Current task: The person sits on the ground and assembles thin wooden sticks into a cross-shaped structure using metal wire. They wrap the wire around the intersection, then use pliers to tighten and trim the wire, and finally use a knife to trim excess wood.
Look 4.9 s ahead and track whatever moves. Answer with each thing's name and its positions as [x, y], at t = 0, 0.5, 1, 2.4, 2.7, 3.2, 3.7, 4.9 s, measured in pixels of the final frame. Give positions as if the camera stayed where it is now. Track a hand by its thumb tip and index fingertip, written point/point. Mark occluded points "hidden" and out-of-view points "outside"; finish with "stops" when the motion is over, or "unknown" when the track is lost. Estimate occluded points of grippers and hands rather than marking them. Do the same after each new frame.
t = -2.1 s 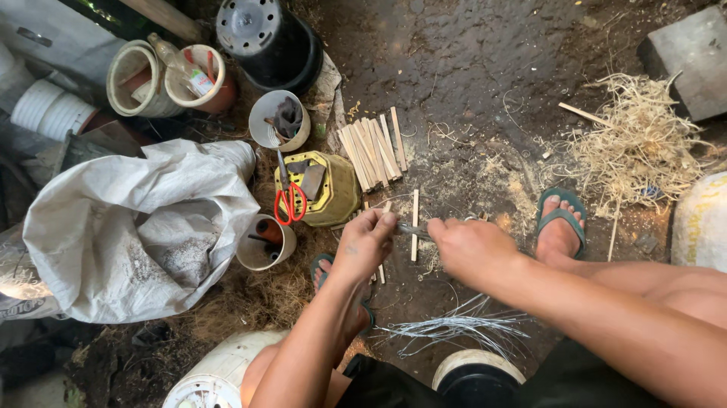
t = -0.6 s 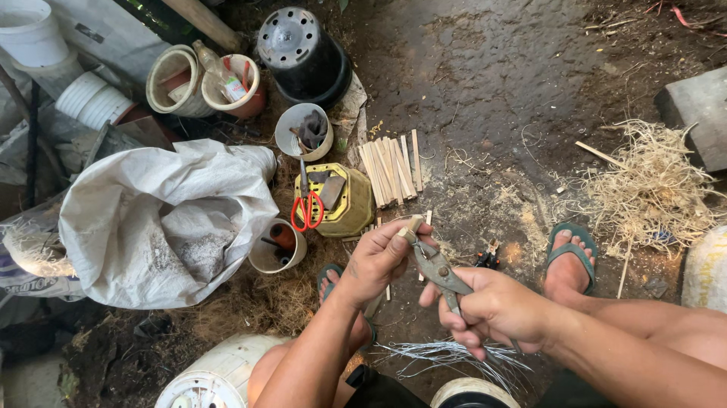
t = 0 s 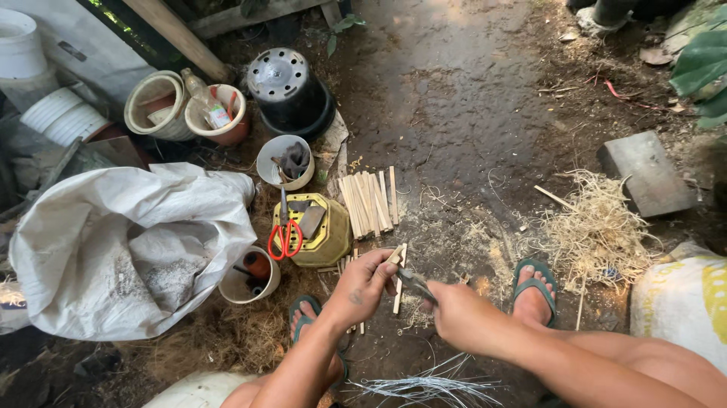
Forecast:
wired wooden stick cross: [395, 257] [398, 259] [388, 253] [366, 256] [375, 259] [392, 254] [359, 248] [402, 259]
gray metal pliers: [418, 286] [424, 278] [433, 276] [423, 294] [420, 298] [418, 303] [433, 298] [420, 303]
left hand: [395, 265]/[402, 259] [402, 271]/[395, 250] [391, 266]/[386, 240] [359, 239]/[380, 235] [355, 238]/[389, 240] [376, 257]/[380, 229] [414, 293]/[377, 249] [373, 263]/[406, 254]
right hand: [434, 306]/[429, 306] [446, 289]/[442, 282] [446, 295]/[423, 280] [440, 324]/[404, 301] [436, 330]/[403, 309] [438, 338]/[397, 314] [442, 322]/[412, 307] [441, 336]/[405, 321]

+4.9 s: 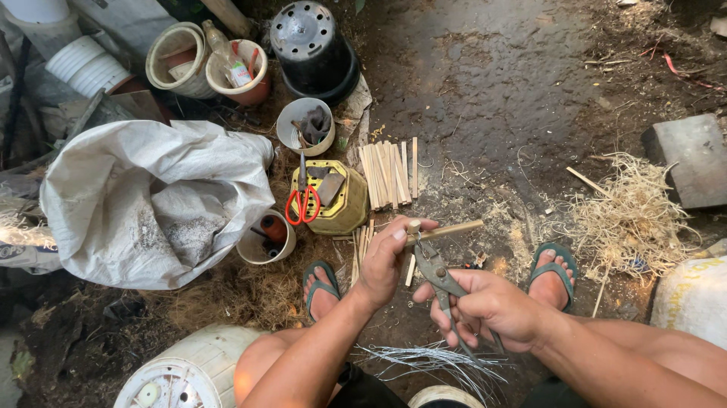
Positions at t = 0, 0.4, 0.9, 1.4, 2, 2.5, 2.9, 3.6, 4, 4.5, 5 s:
wired wooden stick cross: [427, 232] [435, 227] [434, 238] [438, 248] [428, 247] [427, 249] [425, 249] [419, 234] [420, 235] [419, 235] [416, 242]
gray metal pliers: [441, 279] [439, 285] [442, 288] [448, 297] [447, 299] [448, 296] [447, 289] [445, 287] [439, 289] [434, 280] [433, 267]
left hand: [397, 234]/[431, 228] [405, 253]/[429, 235] [414, 253]/[435, 231] [418, 266]/[443, 253] [426, 273]/[435, 262] [429, 269]/[434, 261] [428, 264]/[431, 258] [404, 237]/[422, 244] [407, 239]/[424, 244] [409, 240]/[421, 249] [416, 243]/[420, 259]
right hand: [460, 313]/[423, 295] [465, 326]/[427, 311] [464, 331]/[430, 314] [464, 337]/[448, 331] [453, 338]/[448, 330] [456, 329]/[452, 329] [463, 314]/[456, 313] [453, 318]/[427, 296] [452, 323]/[417, 300] [449, 313]/[435, 306] [467, 292]/[463, 284]

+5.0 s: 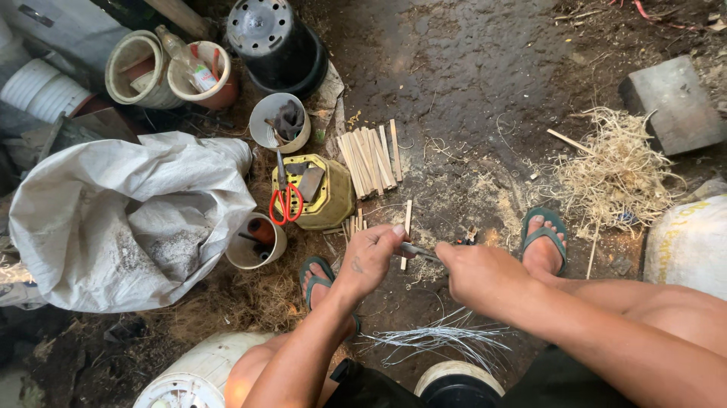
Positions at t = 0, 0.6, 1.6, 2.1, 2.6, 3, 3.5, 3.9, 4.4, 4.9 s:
wired wooden stick cross: [399, 229] [379, 213] [392, 218] [391, 214] [401, 218] [402, 218] [394, 208] [394, 213] [327, 189] [324, 198]
gray metal pliers: [420, 252] [425, 241] [429, 267] [420, 235] [432, 266] [430, 261] [422, 235] [438, 260] [468, 237] [428, 249]
left hand: [399, 231]/[406, 245] [388, 214]/[400, 234] [392, 220]/[409, 235] [394, 212]/[408, 232] [386, 215]/[410, 226] [388, 218]/[412, 230] [393, 214]/[411, 225] [388, 212]/[408, 219] [302, 182]/[334, 179] [333, 202]/[336, 192]
right hand: [457, 272]/[452, 264] [465, 270]/[434, 236] [448, 300]/[409, 285] [454, 249]/[447, 238] [448, 293]/[404, 276] [445, 295]/[409, 281] [451, 258]/[438, 220] [438, 295]/[416, 285] [469, 254]/[458, 248] [423, 256]/[436, 247]

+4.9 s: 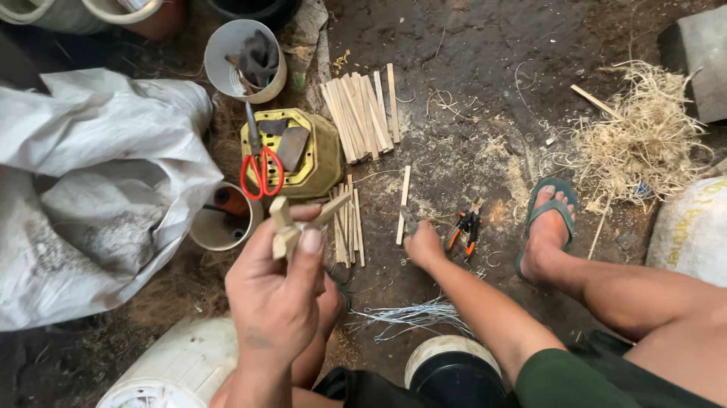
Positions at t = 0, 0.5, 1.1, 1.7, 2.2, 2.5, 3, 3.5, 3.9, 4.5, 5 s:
wired wooden stick cross: [300, 224] [311, 210] [321, 243] [343, 210] [366, 203] [367, 201] [371, 210] [369, 205] [359, 216] [385, 244] [401, 256]
orange and black cutters: [466, 230] [466, 222] [423, 283] outside outside outside outside [407, 379] outside outside [424, 395]
left hand: [315, 234]/[317, 212] [271, 209]/[316, 194] [280, 201]/[317, 181] [346, 222]/[365, 184] [372, 230]/[390, 194] [375, 228]/[391, 198] [385, 238]/[397, 206] [383, 234]/[390, 200] [295, 227]/[359, 182] [386, 250]/[403, 234] [404, 258]/[404, 256]
right hand: [407, 236]/[420, 224] [447, 222]/[482, 228] [430, 227]/[426, 202] [418, 294]/[406, 267] [426, 286]/[414, 259] [423, 283]/[413, 256] [424, 272]/[420, 256] [427, 253]/[434, 233] [435, 281]/[437, 238] [450, 290]/[442, 255] [456, 290]/[456, 249]

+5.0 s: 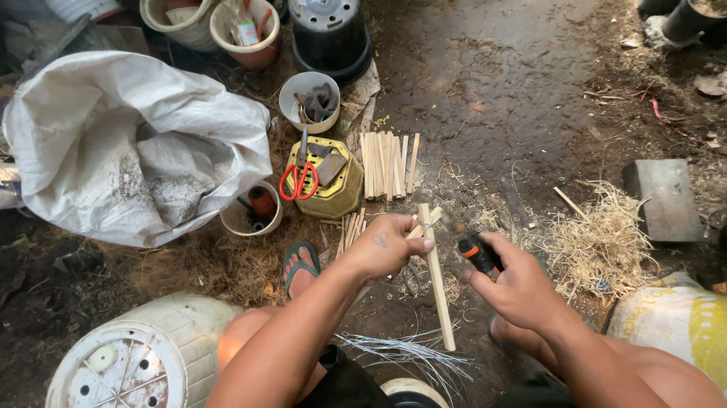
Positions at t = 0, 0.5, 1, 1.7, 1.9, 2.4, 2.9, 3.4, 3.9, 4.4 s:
wired wooden stick cross: [429, 243] [431, 240] [436, 252] [435, 252] [433, 251] [425, 237] [400, 213] [360, 197] [373, 193] [402, 195]
orange and black cutters: [477, 252] [486, 245] [474, 253] [478, 248] [473, 248] [484, 249] [459, 264] [434, 224] [392, 252] [408, 260]
left hand: [432, 243]/[431, 244] [436, 242]/[436, 241] [439, 251]/[442, 250] [439, 251]/[442, 251] [438, 253]/[440, 252] [428, 248]/[428, 229] [405, 212]/[396, 206] [333, 172]/[370, 177] [350, 193]/[385, 171] [356, 188]/[401, 186]
right hand: [467, 274]/[470, 247] [474, 261]/[491, 227] [474, 263]/[486, 229] [475, 258]/[487, 220] [474, 262]/[485, 224] [473, 278]/[466, 259] [452, 274]/[469, 270] [432, 231]/[424, 216] [398, 254]/[385, 213] [402, 265]/[400, 228]

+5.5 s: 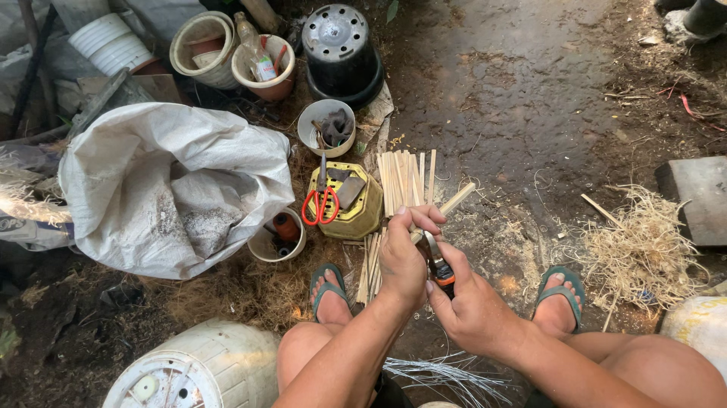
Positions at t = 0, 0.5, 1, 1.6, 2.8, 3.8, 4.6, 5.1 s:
wired wooden stick cross: [434, 218] [439, 216] [433, 223] [414, 220] [404, 238] [428, 220] [441, 215] [442, 217]
orange and black cutters: [440, 267] [433, 267] [431, 264] [443, 254] [504, 267] [508, 264] [500, 275] [502, 272]
left hand: [399, 213]/[429, 233] [399, 212]/[425, 235] [398, 211]/[424, 229] [381, 206]/[421, 194] [375, 193]/[416, 210] [413, 221]/[422, 213] [436, 219]/[443, 211] [438, 218]/[444, 208]
right hand: [430, 288]/[438, 242] [431, 289]/[442, 242] [433, 286]/[440, 237] [430, 277]/[447, 218] [489, 281]/[484, 253] [492, 256]/[491, 244] [476, 280]/[486, 255] [481, 280]/[484, 257]

